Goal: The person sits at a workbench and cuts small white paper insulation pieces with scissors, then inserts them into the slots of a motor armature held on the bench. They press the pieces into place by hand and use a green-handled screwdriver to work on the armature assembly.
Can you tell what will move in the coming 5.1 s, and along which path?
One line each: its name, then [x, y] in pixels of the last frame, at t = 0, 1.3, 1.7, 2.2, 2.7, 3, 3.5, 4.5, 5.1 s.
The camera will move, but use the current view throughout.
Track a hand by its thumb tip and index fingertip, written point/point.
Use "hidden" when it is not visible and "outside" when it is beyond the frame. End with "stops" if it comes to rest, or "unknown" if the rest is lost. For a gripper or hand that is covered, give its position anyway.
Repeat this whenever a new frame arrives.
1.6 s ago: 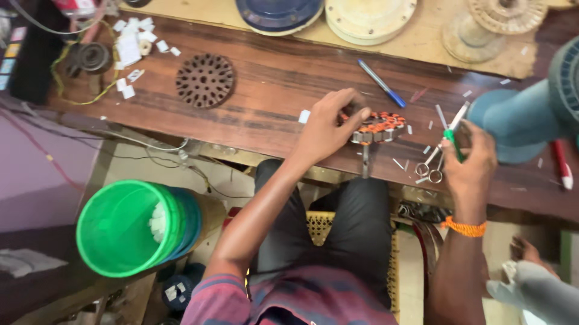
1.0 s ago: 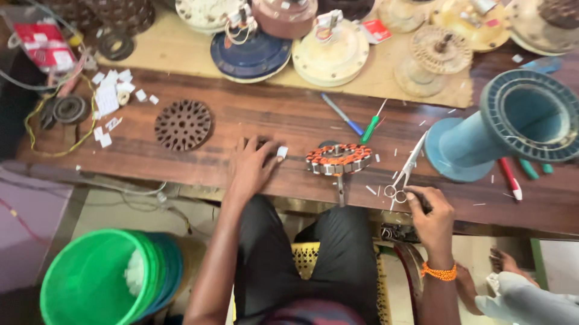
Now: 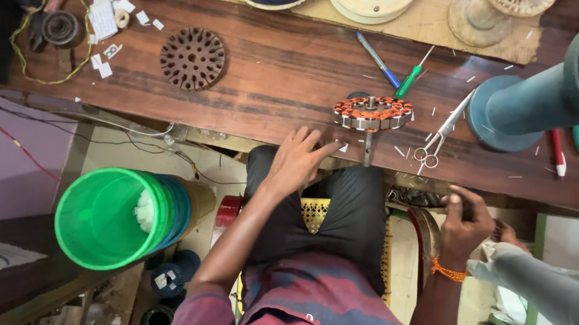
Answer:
steel scissors: [442, 132] [445, 160] [399, 198] [375, 197] [356, 208] [347, 201] [383, 193] [358, 216] [357, 214]
small white paper piece: [343, 147] [324, 199] [349, 206] [339, 208] [336, 204] [332, 200] [340, 200] [348, 177] [348, 176]
left hand: [318, 161]/[337, 142] [322, 204]/[325, 201] [344, 209]/[341, 211] [340, 212]/[340, 201] [337, 208]/[333, 203] [339, 205]/[339, 204] [340, 204]/[345, 191] [347, 170]/[346, 169] [347, 166]/[346, 168]
right hand: [454, 195]/[454, 187] [433, 195]/[452, 173] [368, 220]/[374, 199] [340, 213]/[345, 203] [339, 206]/[346, 203] [345, 206]/[350, 194] [358, 217]/[361, 201] [355, 269]/[341, 241] [355, 258]/[343, 242]

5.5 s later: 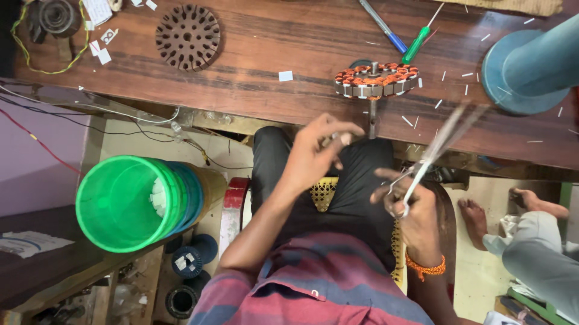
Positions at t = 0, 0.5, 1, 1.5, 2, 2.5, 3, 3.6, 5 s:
steel scissors: [423, 165] [412, 170] [412, 170] [401, 166] [356, 190] [353, 186] [356, 187] [360, 185] [365, 187]
small white paper piece: [344, 136] [357, 185] [363, 180] [355, 168] [340, 158] [338, 153] [339, 154] [341, 152] [346, 147]
left hand: [352, 139]/[360, 128] [356, 191]/[358, 175] [355, 190]/[366, 189] [352, 166]/[354, 158] [336, 155]/[335, 151] [334, 148]/[332, 145] [333, 146]/[332, 146] [337, 145]/[336, 146] [337, 144]/[341, 137]
right hand: [390, 200]/[382, 184] [366, 188]/[370, 169] [368, 183]/[372, 172] [364, 199]/[363, 178] [355, 241]/[339, 207] [354, 235]/[336, 203] [359, 236]/[340, 206] [363, 235]/[346, 208] [357, 237]/[346, 205]

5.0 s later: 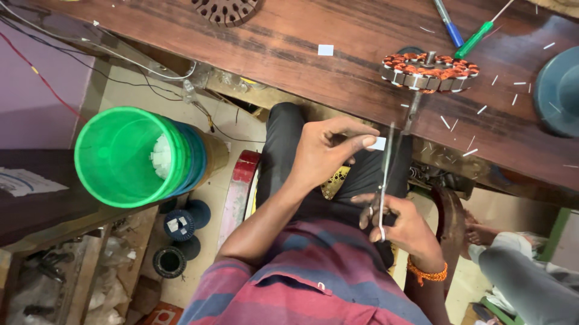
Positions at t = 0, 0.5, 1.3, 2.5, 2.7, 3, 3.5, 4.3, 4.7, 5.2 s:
steel scissors: [383, 187] [376, 188] [376, 187] [382, 191] [382, 189] [382, 187] [476, 163] [508, 94] [508, 87] [508, 87]
small white paper piece: [377, 144] [374, 146] [374, 147] [378, 155] [380, 156] [380, 155] [380, 137] [355, 174] [363, 164] [375, 146]
left hand: [368, 140]/[373, 132] [368, 141]/[371, 137] [370, 140]/[373, 139] [372, 151]/[374, 145] [374, 151]/[376, 147] [377, 149]/[378, 149] [370, 143]/[378, 129] [354, 177]/[351, 174] [364, 162]/[363, 159] [368, 147]/[368, 147]
right hand: [366, 237]/[358, 202] [366, 236]/[356, 208] [368, 230]/[362, 217] [368, 244]/[358, 208] [368, 242]/[359, 207] [371, 239]/[362, 209] [432, 194]/[428, 175] [498, 132]/[509, 128] [529, 109]/[526, 100] [371, 148]/[371, 140]

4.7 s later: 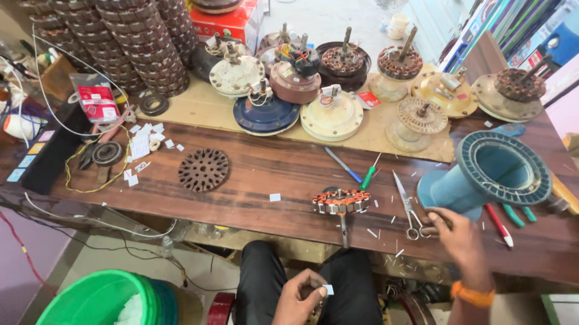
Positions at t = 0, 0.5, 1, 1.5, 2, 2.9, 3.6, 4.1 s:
small white paper piece: [327, 290] [334, 271] [338, 274] [339, 278] [341, 270] [333, 267] [335, 277] [330, 278]
left hand: [328, 288]/[326, 285] [328, 273]/[328, 273] [334, 274]/[333, 274] [335, 277]/[334, 278] [337, 274]/[337, 266] [331, 271]/[331, 265] [332, 278]/[329, 279] [322, 279]/[323, 275]
right hand: [429, 220]/[425, 214] [332, 274]/[330, 266] [342, 279]/[343, 273] [344, 281]/[345, 272] [343, 268]/[341, 265] [338, 271]/[340, 264] [338, 283]/[341, 274] [334, 281]/[334, 273]

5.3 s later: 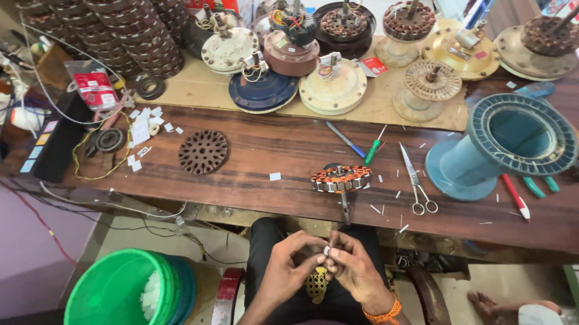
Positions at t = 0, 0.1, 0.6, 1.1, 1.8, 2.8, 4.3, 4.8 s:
copper-wound motor armature with shaft: [341, 179] [341, 179] [341, 179] [341, 179] [354, 183] [350, 173] [345, 172] [342, 177]
small white paper piece: [327, 250] [327, 252] [330, 258] [359, 282] [422, 250] [363, 183] [356, 169] [352, 178]
left hand: [323, 258]/[324, 245] [324, 260]/[325, 248] [328, 260]/[321, 254] [342, 237]/[345, 200] [355, 191]/[341, 143] [352, 183]/[351, 154] [348, 179]/[354, 156] [346, 180]/[350, 163]
right hand: [332, 249]/[331, 247] [333, 251]/[332, 250] [335, 253]/[332, 250] [360, 278]/[360, 275] [422, 251]/[425, 243] [366, 182]/[372, 181] [362, 172]/[363, 164] [364, 181]/[359, 172]

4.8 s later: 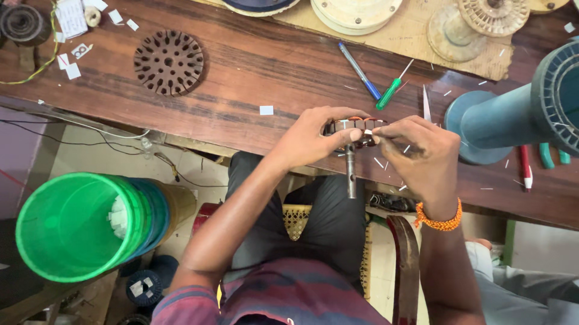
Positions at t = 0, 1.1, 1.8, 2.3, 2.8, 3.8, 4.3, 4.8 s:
copper-wound motor armature with shaft: [356, 129] [355, 131] [351, 147] [354, 161] [356, 163] [363, 150] [365, 150] [367, 157]
small white paper piece: [368, 132] [366, 131] [362, 150] [361, 167] [362, 175] [369, 162] [365, 161] hidden
left hand: [360, 134]/[367, 111] [338, 143]/[363, 115] [334, 157]/[366, 133] [357, 175]/[348, 144] [363, 176]/[349, 154] [371, 169]/[356, 148] [358, 173]/[361, 148] [354, 177]/[359, 148]
right hand: [381, 138]/[380, 127] [372, 145]/[371, 133] [367, 158]/[369, 143] [359, 172]/[373, 143] [360, 173]/[373, 153] [376, 166]/[388, 134] [372, 167]/[380, 134] [410, 94]/[408, 77]

